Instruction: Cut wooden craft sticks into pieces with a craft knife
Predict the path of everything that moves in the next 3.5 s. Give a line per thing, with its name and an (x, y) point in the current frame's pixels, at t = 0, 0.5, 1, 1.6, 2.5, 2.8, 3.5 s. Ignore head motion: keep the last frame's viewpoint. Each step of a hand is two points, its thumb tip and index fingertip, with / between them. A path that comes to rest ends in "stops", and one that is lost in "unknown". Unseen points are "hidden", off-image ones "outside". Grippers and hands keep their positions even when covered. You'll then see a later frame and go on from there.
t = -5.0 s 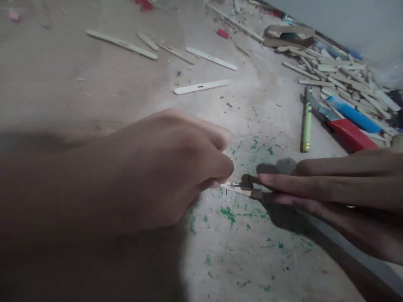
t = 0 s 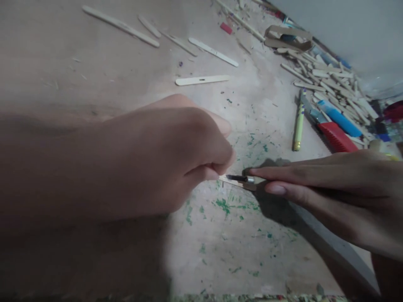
craft knife with wooden handle: (257, 180) (257, 181) (258, 182) (260, 183) (262, 177) (264, 171) hidden
wooden craft stick: (227, 180) (228, 180) (227, 178) (226, 179) (225, 176) (223, 181) (226, 190)
left hand: (210, 144)/(204, 182) (199, 147)/(202, 182) (206, 156)/(211, 183) (207, 155)/(205, 186) (204, 155)/(187, 186) (207, 157)/(199, 190) (194, 160)/(198, 193)

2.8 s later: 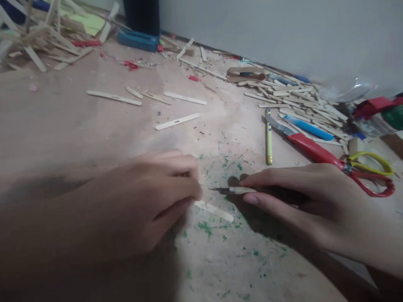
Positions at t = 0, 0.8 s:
wooden craft stick: (204, 206) (209, 213)
left hand: (188, 187)/(186, 216) (177, 191)/(187, 219)

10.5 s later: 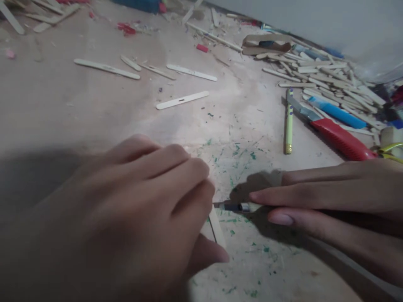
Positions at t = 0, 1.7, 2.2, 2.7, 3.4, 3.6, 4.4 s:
craft knife with wooden handle: (254, 207) hidden (242, 207) (243, 208) (243, 205) (246, 203) (254, 204)
wooden craft stick: (213, 218) (215, 214) (213, 211) (213, 212) (212, 210) (210, 209) (214, 205)
left hand: (215, 224)/(195, 214) (213, 228)/(211, 198) (212, 219)/(210, 200) (206, 221)/(211, 202) (208, 219)/(211, 202) (188, 198)/(216, 205) (169, 195)/(185, 221)

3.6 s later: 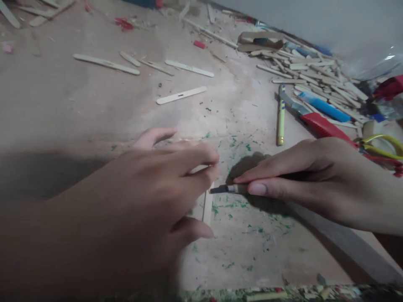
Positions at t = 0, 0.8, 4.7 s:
craft knife with wooden handle: (242, 189) (250, 189) (249, 196)
left hand: (189, 187)/(215, 193) (171, 185)/(186, 209) (180, 206)/(168, 223)
right hand: (240, 190)/(232, 203) (257, 189)/(229, 189) (255, 204)/(233, 192)

